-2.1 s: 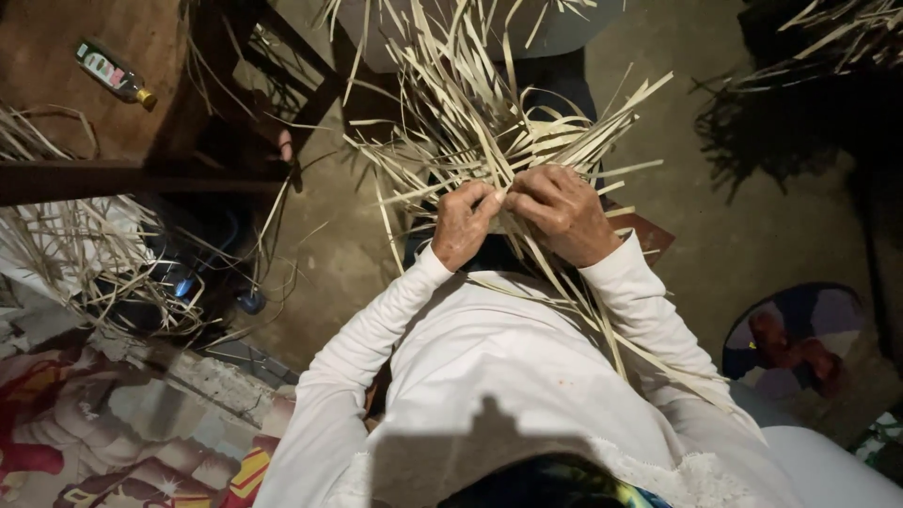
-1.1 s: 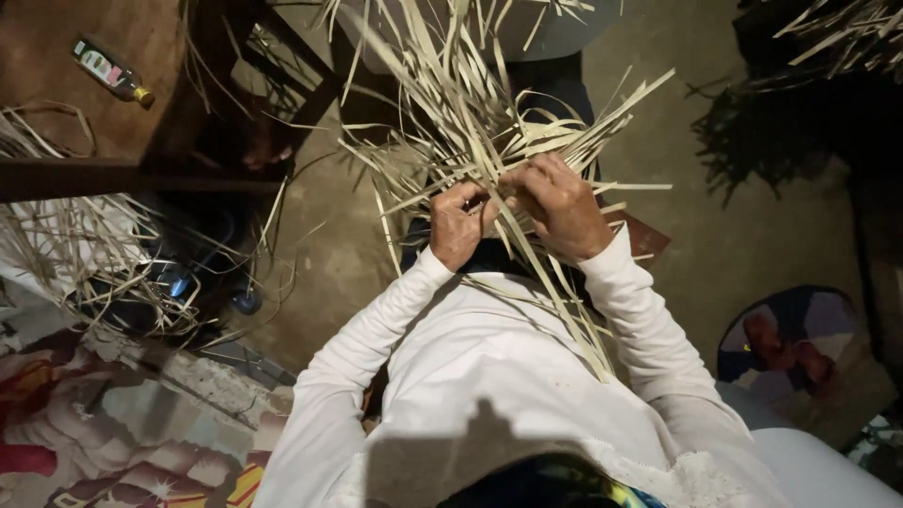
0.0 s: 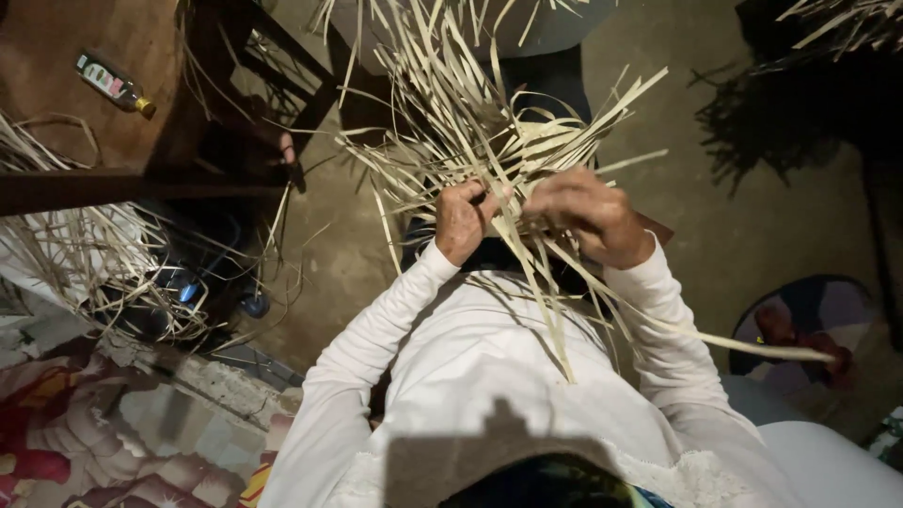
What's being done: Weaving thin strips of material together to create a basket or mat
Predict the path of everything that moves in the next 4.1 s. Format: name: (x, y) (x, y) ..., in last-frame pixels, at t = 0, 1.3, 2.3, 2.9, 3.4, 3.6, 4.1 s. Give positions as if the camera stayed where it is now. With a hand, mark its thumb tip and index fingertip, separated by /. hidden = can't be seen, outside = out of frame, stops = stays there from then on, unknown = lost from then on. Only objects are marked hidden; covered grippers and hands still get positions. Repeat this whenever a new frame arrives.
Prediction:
left hand: (505, 193)/(486, 211) (497, 204)/(492, 212) (518, 197)/(503, 212) (517, 202)/(508, 207) (512, 191)/(502, 208) (515, 194)/(504, 210) (513, 194)/(502, 178)
right hand: (545, 213)/(530, 210) (501, 174)/(528, 183) (549, 182)/(557, 191) (542, 200)/(547, 183) (539, 233)/(547, 227) (540, 242)/(543, 233) (521, 264)/(535, 257)

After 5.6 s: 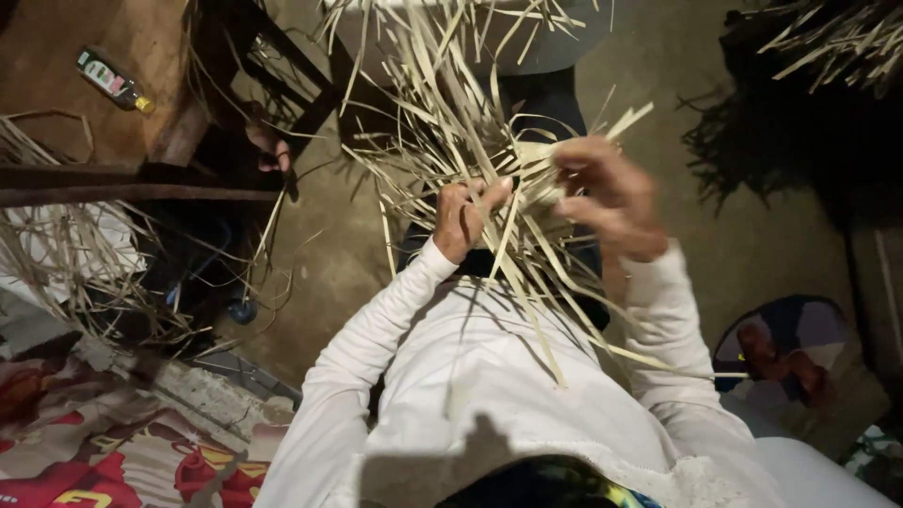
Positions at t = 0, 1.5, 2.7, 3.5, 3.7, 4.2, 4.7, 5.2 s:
partly woven straw basket with loose strips: (508, 178) (507, 179) (488, 184) (495, 184) (494, 183) (501, 182) (490, 188) (502, 187)
left hand: (517, 181)/(504, 203) (486, 209)/(472, 216) (483, 217)/(482, 219) (491, 217)/(483, 223) (489, 215)/(485, 220) (492, 215)/(482, 223) (493, 218)/(484, 226) (487, 211)/(479, 221)
right hand: (554, 207)/(556, 150) (504, 234)/(500, 196) (493, 205)/(496, 214) (492, 229)/(495, 230) (499, 242)/(489, 236) (497, 235)/(506, 223) (499, 243)/(500, 213) (496, 263)/(507, 263)

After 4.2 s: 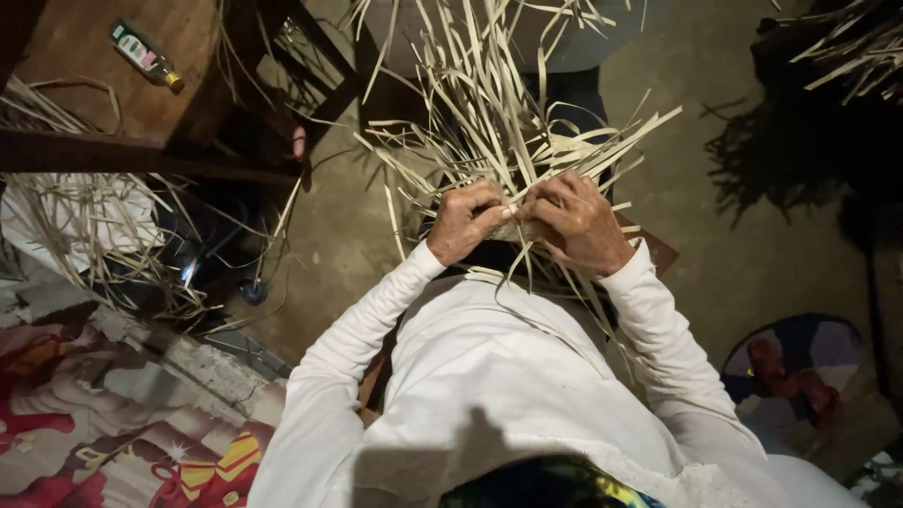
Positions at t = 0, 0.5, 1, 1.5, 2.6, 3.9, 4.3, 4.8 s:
left hand: (513, 206)/(503, 214) (514, 210)/(505, 217) (509, 202)/(500, 212) (506, 206)/(507, 213) (514, 208)/(513, 201) stops
right hand: (518, 226)/(527, 215) (521, 233)/(524, 203) (516, 254)/(526, 254) (510, 190)/(516, 190) (516, 200)/(519, 191) (516, 211)/(522, 198) (514, 208)/(526, 206) (533, 246)/(531, 249)

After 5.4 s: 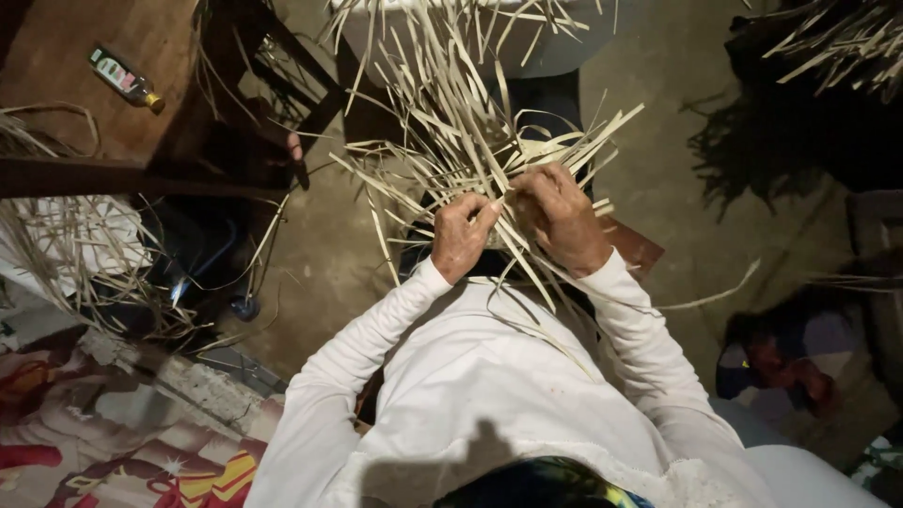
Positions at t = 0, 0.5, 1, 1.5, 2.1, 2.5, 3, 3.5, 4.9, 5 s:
left hand: (498, 202)/(493, 214) (503, 209)/(499, 223) (503, 208)/(500, 220) (504, 215)/(500, 219) (500, 207)/(503, 193) (503, 209)/(501, 201) (515, 199)/(505, 194) (509, 196)/(504, 197) (522, 202)/(518, 209) (519, 200)/(515, 201)
right hand: (519, 197)/(512, 185) (514, 233)/(509, 205) (511, 214)/(515, 219) (507, 202)/(511, 202) (512, 209)/(515, 192) (503, 203)/(507, 197) (516, 244)/(523, 242) (546, 207)/(538, 184) (565, 259)/(562, 263) (568, 256)/(561, 258)

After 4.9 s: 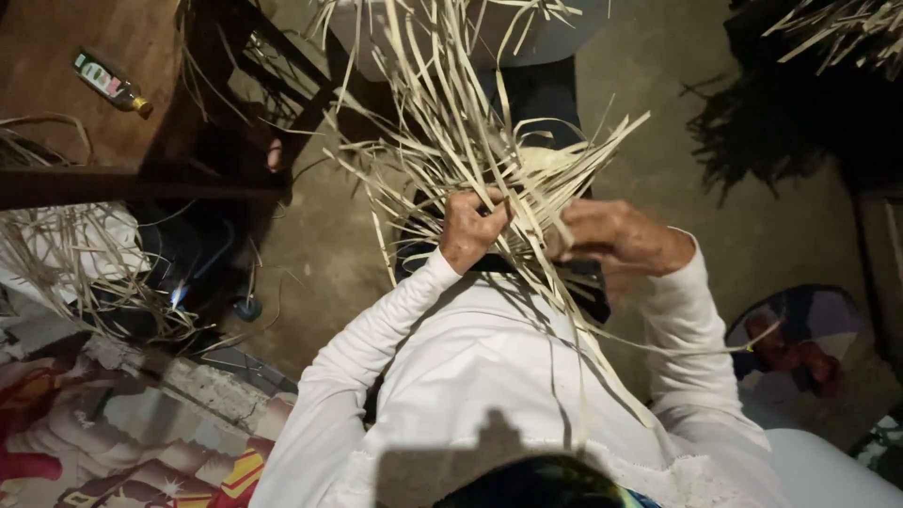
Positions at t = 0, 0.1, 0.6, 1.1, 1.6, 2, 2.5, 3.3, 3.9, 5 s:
left hand: (517, 198)/(513, 205) (514, 196)/(509, 197) (516, 201)/(510, 208) (516, 208)/(512, 216) (514, 211)/(512, 217) (520, 214)/(516, 217) (509, 211)/(508, 217) (520, 208)/(512, 211) (507, 204)/(496, 198) (502, 186)/(496, 192)
right hand: (560, 257)/(558, 261) (564, 254)/(557, 256) (535, 189)/(540, 191) (539, 191)/(545, 190) (544, 194)/(551, 198) (550, 196)/(555, 193) (545, 199)/(557, 203) (526, 254)/(495, 206) (509, 201)/(512, 186) (430, 327)/(437, 319)

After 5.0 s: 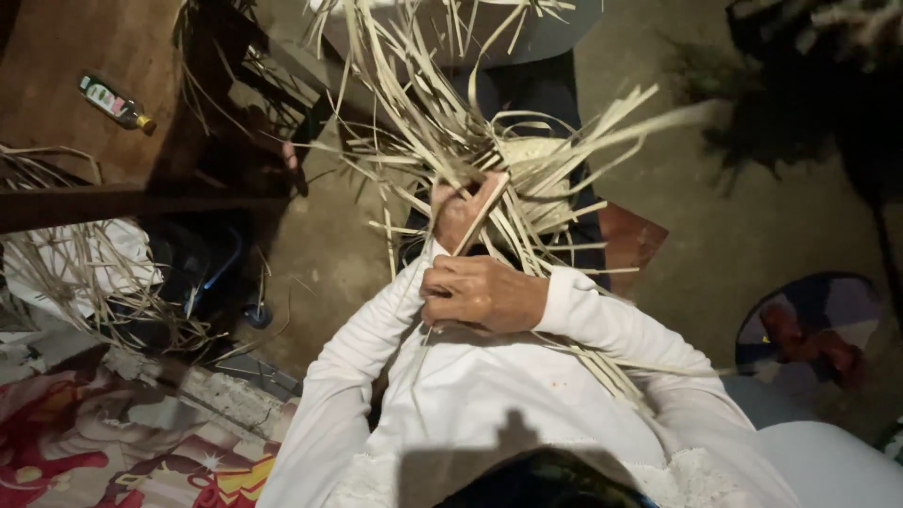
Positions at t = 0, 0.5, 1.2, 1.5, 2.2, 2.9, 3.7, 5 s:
partly woven straw basket with loose strips: (516, 178) (516, 180) (497, 175) (494, 173) (478, 173) (484, 172) stops
left hand: (496, 182)/(491, 189) (508, 188)/(495, 189) (480, 200)/(468, 206) (480, 201)/(465, 212) (466, 196)/(458, 216) (457, 205)/(463, 210) (465, 210)/(471, 213) (474, 203)/(471, 214)
right hand: (423, 328)/(430, 320) (427, 307)/(436, 303) (526, 168)/(530, 158) (519, 165)/(540, 160) (497, 57)/(472, 45) (461, 224)/(470, 224) (463, 231)/(474, 222) (503, 170)/(501, 174)

